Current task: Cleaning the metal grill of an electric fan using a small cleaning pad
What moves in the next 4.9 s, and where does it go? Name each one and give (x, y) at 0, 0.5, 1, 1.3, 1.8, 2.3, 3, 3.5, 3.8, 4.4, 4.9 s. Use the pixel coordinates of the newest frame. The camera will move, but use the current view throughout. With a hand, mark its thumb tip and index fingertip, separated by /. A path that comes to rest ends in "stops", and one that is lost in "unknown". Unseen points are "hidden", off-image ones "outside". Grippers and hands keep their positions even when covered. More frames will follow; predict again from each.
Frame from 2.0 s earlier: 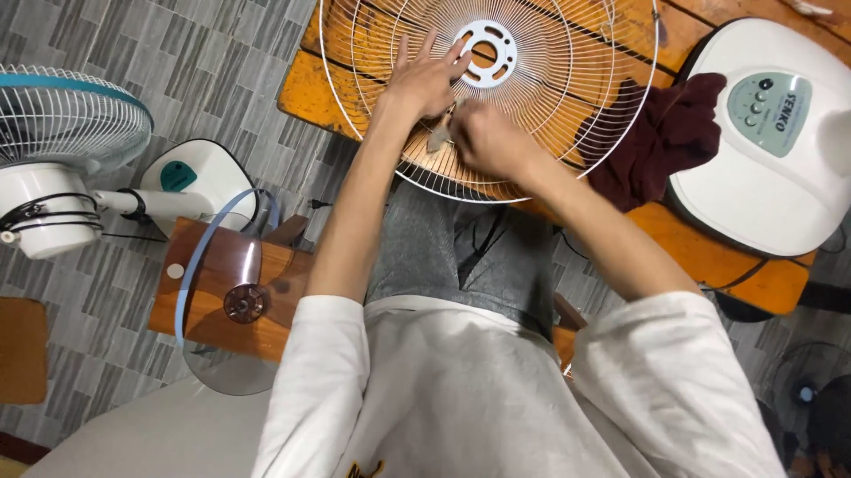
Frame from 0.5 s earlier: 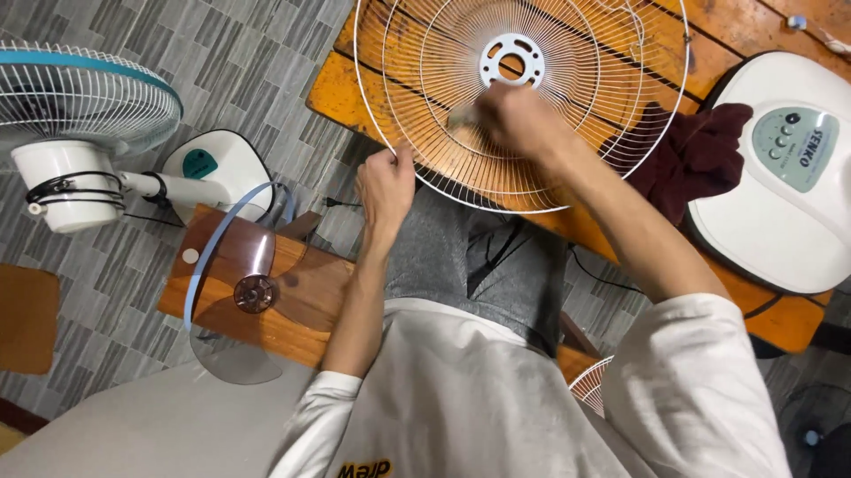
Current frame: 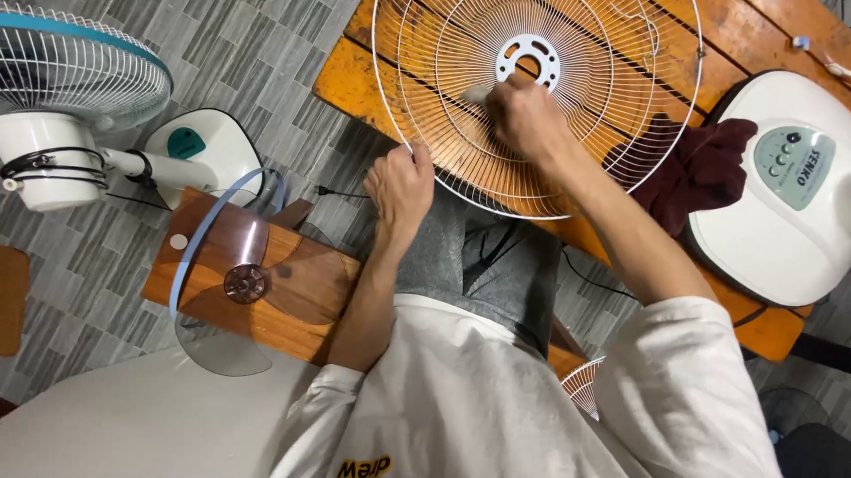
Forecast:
small gray cleaning pad: (479, 97) (486, 75) (483, 97) (485, 100) (496, 85) (480, 75) (486, 55) (453, 73) (494, 38) (454, 54) (456, 38)
left hand: (414, 145)/(418, 171) (417, 144)/(418, 175) (418, 149)/(422, 181) (420, 149)/(418, 178) (419, 152)/(420, 183) (416, 150)/(421, 172) (423, 153)/(424, 184) (423, 156)/(426, 188) (422, 157)/(424, 187) (423, 163)/(426, 190) (420, 162)/(422, 195)
right hand: (496, 109)/(496, 104) (505, 78)/(509, 97) (494, 98)/(498, 107) (502, 93)/(495, 101) (516, 94)/(517, 87) (489, 99)/(486, 93) (511, 82)/(500, 80) (471, 80)/(471, 86) (525, 65)/(516, 54) (476, 65)/(468, 68) (477, 53)/(472, 54)

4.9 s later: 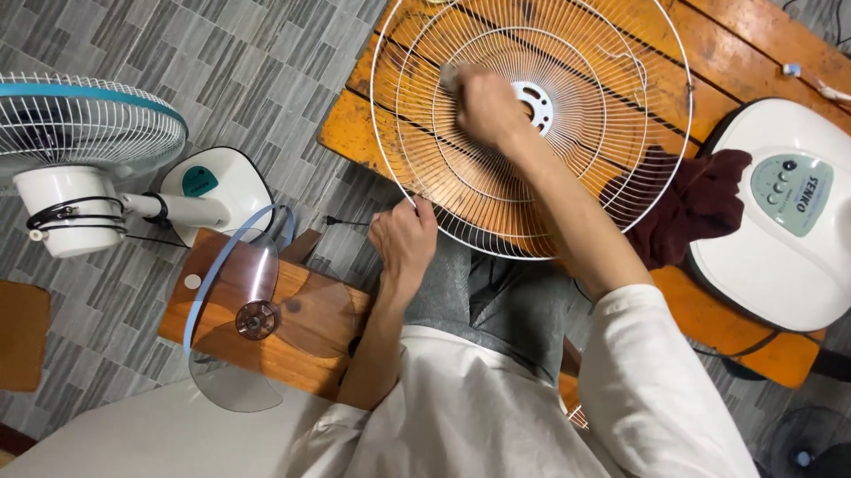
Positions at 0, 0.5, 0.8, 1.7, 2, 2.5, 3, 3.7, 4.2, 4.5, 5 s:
white wire fan grill: (523, 110) (528, 107) (529, 108) (521, 110) (531, 111) (551, 115) (524, 110) (527, 116) (534, 117) (534, 120) (527, 112)
small gray cleaning pad: (452, 77) (432, 101) (433, 80) (437, 97) (473, 68) (480, 62) (491, 38) (493, 178) (462, 201) (454, 209) (466, 193)
left hand: (420, 198)/(423, 229) (419, 196)/(420, 219) (419, 194)/(419, 216) (418, 197)/(417, 224) (423, 196)/(425, 228) (434, 200)/(426, 227) (415, 205)/(413, 228) (411, 199)/(412, 223) (407, 183)/(411, 210) (411, 178)/(413, 202) (413, 180)/(414, 203)
right hand: (472, 90)/(467, 91) (444, 120)/(446, 116) (446, 104)/(447, 98) (455, 106)/(453, 113) (476, 73)/(474, 74) (487, 64)/(484, 72) (510, 57)/(503, 47) (515, 189)/(512, 185) (486, 220)/(482, 221) (472, 218)/(463, 206) (476, 197)/(471, 187)

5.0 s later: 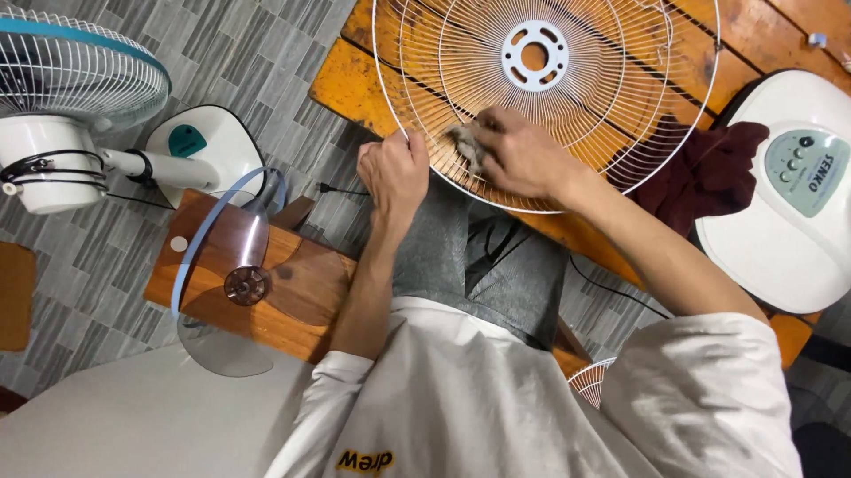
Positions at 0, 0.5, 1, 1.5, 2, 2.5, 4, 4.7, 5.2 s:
small gray cleaning pad: (467, 146) (467, 142) (453, 147) (459, 128) (448, 128) (460, 121) (419, 118) (431, 82) (429, 86)
left hand: (411, 130)/(412, 155) (412, 127)/(413, 156) (414, 126)/(413, 154) (415, 127)/(414, 157) (419, 128)/(416, 159) (416, 131)/(414, 161) (417, 143)/(415, 174) (423, 148)/(416, 177) (418, 150)/(421, 178)
right hand: (478, 151)/(472, 140) (481, 135)/(475, 134) (462, 144)/(451, 136) (474, 138)/(462, 136) (459, 132)/(449, 127) (478, 126)/(475, 122) (455, 127)/(446, 135) (451, 84)/(455, 93) (448, 84)/(454, 98)

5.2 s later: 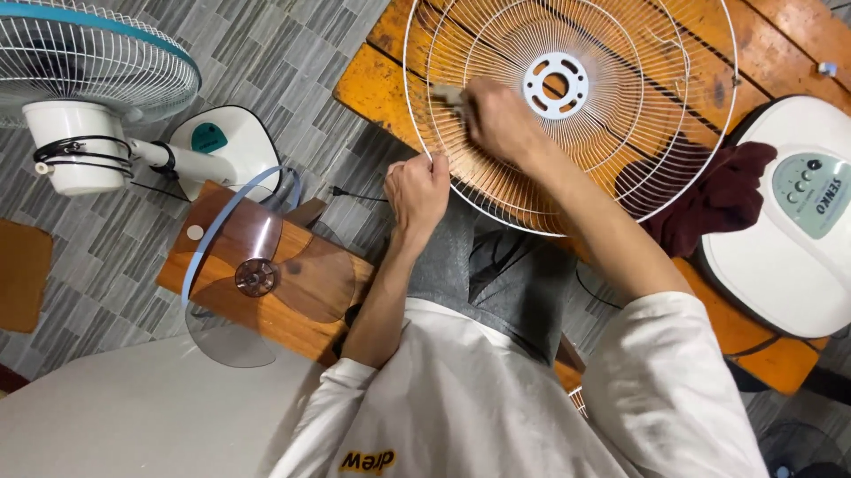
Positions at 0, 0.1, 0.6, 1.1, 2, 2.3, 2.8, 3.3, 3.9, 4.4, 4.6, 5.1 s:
small gray cleaning pad: (449, 97) (447, 90) (442, 90) (430, 86) (493, 69) (446, 80) (456, 73) (433, 60) (531, 163) (528, 180) (516, 190) (514, 161)
left hand: (436, 157)/(437, 184) (440, 154)/(436, 185) (434, 155)/(435, 181) (434, 158)/(439, 185) (443, 145)/(417, 174) (431, 39)/(415, 42) (422, 41)/(417, 40) (417, 45)/(421, 45) (413, 42)/(412, 41) (559, 123)/(573, 73) (564, 121)/(570, 74) (560, 124)/(563, 84)
right hand: (468, 97)/(473, 110) (467, 89)/(465, 98) (460, 92)/(463, 96) (443, 91)/(440, 106) (522, 75)/(519, 82) (450, 82)/(450, 77) (473, 85)/(475, 88) (441, 61)/(435, 60) (529, 168)/(529, 160) (541, 189)/(536, 178) (526, 203)/(534, 205) (530, 157)/(522, 152)

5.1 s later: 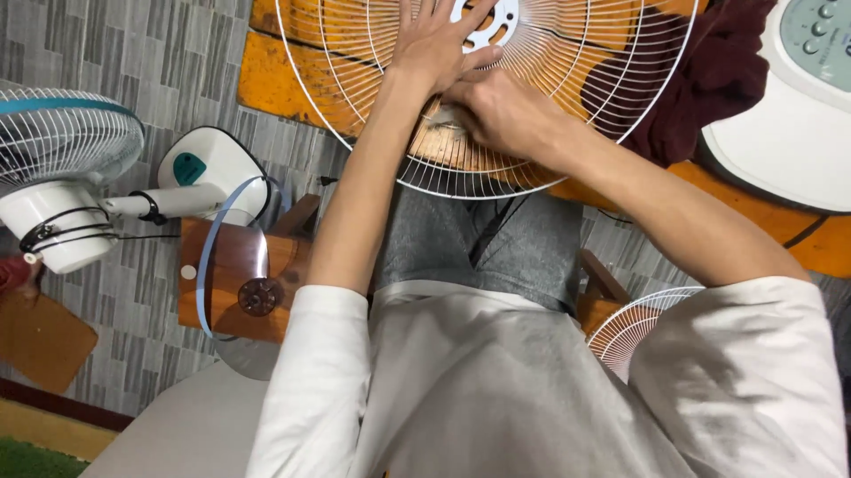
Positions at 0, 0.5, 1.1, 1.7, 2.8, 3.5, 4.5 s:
small gray cleaning pad: (448, 118) (436, 166) (453, 163) (462, 140) (498, 150) (492, 148) (508, 125)
left hand: (501, 48)/outside (503, 46)/(489, 4) (499, 52)/(482, 12) (497, 53)/(475, 22) (499, 55)/(477, 22) (496, 52)/outside (495, 52)/outside
right hand: (464, 108)/(454, 104) (453, 161)/(445, 166) (476, 159)/(469, 174) (486, 131)/(475, 138) (509, 141)/(498, 136) (515, 138)/(499, 151) (534, 120)/(512, 125)

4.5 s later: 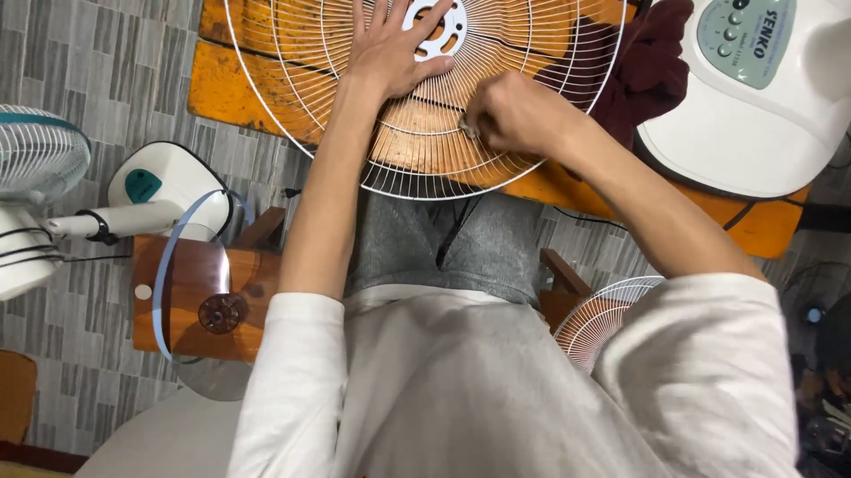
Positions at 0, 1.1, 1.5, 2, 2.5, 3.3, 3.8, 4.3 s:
small gray cleaning pad: (469, 125) (498, 139) (479, 121) (486, 116) (504, 136) (512, 135) (501, 122) (491, 95)
left hand: (454, 57)/outside (449, 58)/outside (450, 62)/outside (448, 66)/(440, 2) (446, 71)/(438, 4) stops
right hand: (494, 120)/(473, 125) (524, 139)/(501, 140) (504, 113)/(484, 114) (513, 113)/(489, 109) (529, 126)/(507, 135) (540, 130)/(516, 133) (525, 117)/(509, 122) (506, 89)/(494, 90)

